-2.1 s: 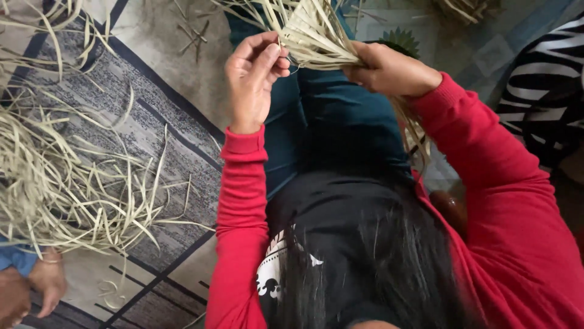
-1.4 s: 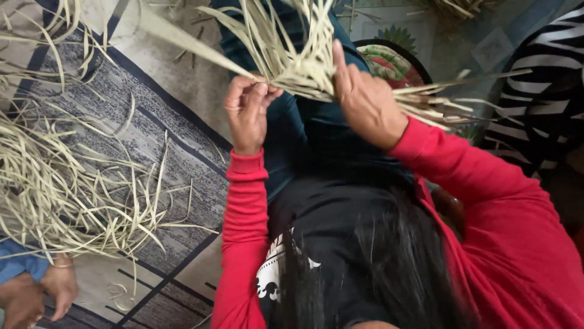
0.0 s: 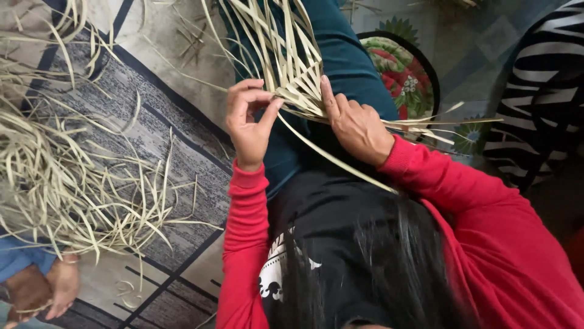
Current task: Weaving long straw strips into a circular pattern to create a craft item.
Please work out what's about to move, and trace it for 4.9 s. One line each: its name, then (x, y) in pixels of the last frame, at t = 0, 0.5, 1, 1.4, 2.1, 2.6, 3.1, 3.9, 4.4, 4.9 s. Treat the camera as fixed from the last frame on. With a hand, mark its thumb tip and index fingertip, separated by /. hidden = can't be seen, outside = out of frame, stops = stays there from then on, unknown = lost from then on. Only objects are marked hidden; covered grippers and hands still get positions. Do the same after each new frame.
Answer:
partly woven straw piece: (299, 88) (298, 88) (301, 90) (300, 92) (304, 97) (311, 85) (307, 104) (343, 108) stops
left hand: (281, 97)/(271, 93) (264, 93)/(275, 91) (278, 101)/(274, 90) (277, 99)/(273, 96) (293, 100)/(260, 87) (296, 114)/(281, 110) (298, 119)/(288, 131) (279, 34)/outside outside outside
right hand: (336, 110)/(323, 75) (336, 107)/(323, 74) (342, 126)/(332, 79) (345, 125)/(332, 81) (346, 141)/(331, 107) (317, 122)/(345, 29) (342, 100)/(357, 31) outside (459, 8)/outside (455, 4)/outside

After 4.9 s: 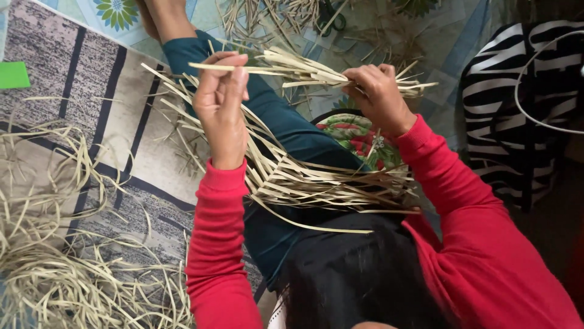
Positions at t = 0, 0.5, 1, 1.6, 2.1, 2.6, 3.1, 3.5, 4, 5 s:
long straw strip: (251, 69) (241, 82) (256, 57) (278, 95) (278, 91) (269, 95) (273, 68) (275, 126) (264, 122) (236, 120)
left hand: (247, 73)/(246, 60) (251, 77)/(259, 72) (175, 102)/(176, 85) (231, 121)/(232, 117) (224, 136)/(225, 133) (198, 154)/(201, 147) (161, 150)/(158, 148) (272, 134)/(275, 126) (251, 145)/(254, 140) (199, 166)/(198, 174)
right hand: (343, 91)/(343, 77) (339, 86)/(337, 75) (294, 112)/(282, 93) (266, 103)/(263, 101) (305, 66)/(298, 65) (333, 45)/(326, 43) (368, 30)/(365, 28) (282, 135)/(271, 122) (297, 96)/(250, 77) unknown

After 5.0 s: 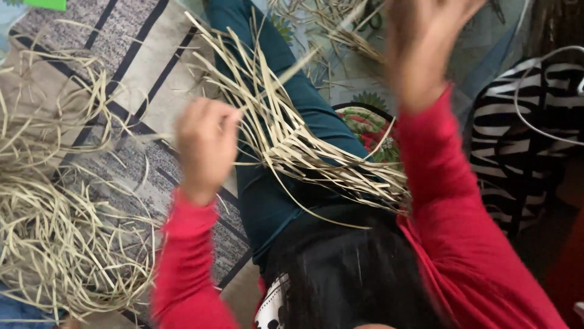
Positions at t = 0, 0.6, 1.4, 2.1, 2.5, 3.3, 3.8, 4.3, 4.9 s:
long straw strip: (287, 73) (283, 122) (269, 152) (270, 142) (270, 139) (285, 128) (282, 138) (284, 142) (284, 145)
left hand: (237, 111)/(234, 119) (291, 120)/(280, 127) (227, 154)/(230, 159) (223, 134)/(229, 137) (229, 133)/(238, 128) (280, 134)/(282, 129) (281, 140)/(279, 139) (280, 142)/(278, 146) (283, 146)/(280, 149)

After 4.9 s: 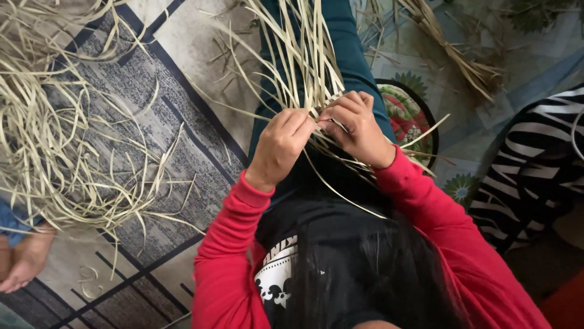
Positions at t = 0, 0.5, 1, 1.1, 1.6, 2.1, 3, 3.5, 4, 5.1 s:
long straw strip: (317, 119) (316, 122) (317, 121) (317, 119) (309, 110) (306, 110) (309, 107) (316, 108) stops
left hand: (318, 121)/(312, 124) (316, 120)/(312, 125) (315, 120)/(308, 121) (311, 121)/(307, 120) (298, 114)/(297, 114) (296, 117)/(296, 114) (298, 119)/(303, 109) (306, 112)/(303, 113) (313, 115)/(307, 114) (317, 112)/(313, 115)
right hand: (317, 122)/(322, 119) (314, 122)/(321, 118) (321, 122)/(329, 118) (322, 119)/(329, 115) (317, 107)/(322, 105) (313, 110)/(319, 104) (317, 108)/(317, 105) (326, 103)/(333, 107) (326, 107)/(334, 115) (323, 112)/(323, 113)

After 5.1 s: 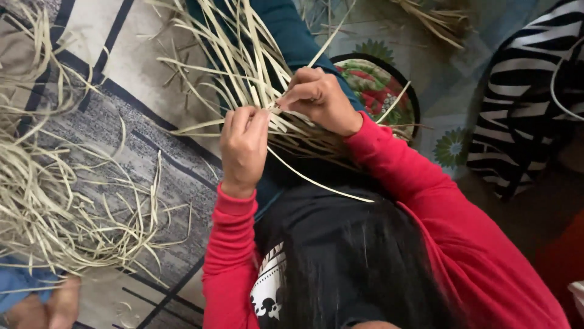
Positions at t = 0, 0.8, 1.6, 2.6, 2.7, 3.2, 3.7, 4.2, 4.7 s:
partly woven straw piece: (277, 117) (288, 111) (283, 117) (269, 121) (270, 121) (272, 119) (275, 115) (279, 110) (282, 112)
long straw strip: (274, 109) (280, 111) (285, 124) (268, 120) (270, 120) (270, 119) (274, 112) (277, 104) (280, 106)
left hand: (270, 113)/(268, 116) (275, 123)/(268, 121) (279, 132)/(270, 134) (256, 128)/(252, 129) (258, 127)/(254, 129) (261, 130)/(258, 134) (260, 120)/(261, 129) (270, 107)/(267, 115) (271, 112)/(257, 107)
right hand: (282, 107)/(282, 108) (296, 102)/(302, 100) (295, 118)/(294, 116) (284, 112)/(284, 111) (284, 111)/(284, 113) (287, 113)/(288, 113) (288, 98)/(289, 100) (285, 97)/(288, 99) (290, 99)/(294, 96)

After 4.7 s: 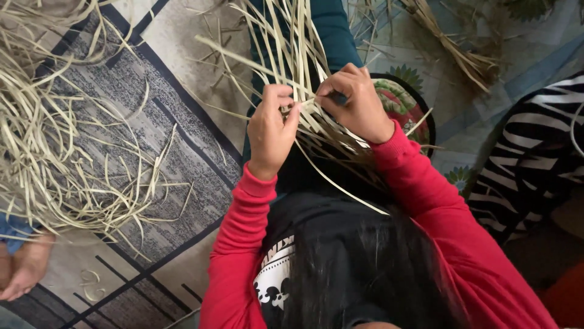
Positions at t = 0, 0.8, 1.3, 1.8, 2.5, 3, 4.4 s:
partly woven straw piece: (308, 108) (308, 114) (307, 114) (312, 115) (315, 119) stops
left hand: (299, 104)/(289, 95) (305, 115)/(289, 109) (304, 109)/(287, 103) (309, 107)/(293, 105) (314, 113)/(301, 112) (314, 120)/(308, 113) (310, 109)/(310, 114)
right hand: (318, 98)/(323, 96) (307, 112)/(315, 109) (313, 119)/(310, 117) (312, 121)/(323, 113) (323, 125)/(320, 127) (332, 97)/(333, 98) (333, 127)/(336, 120)

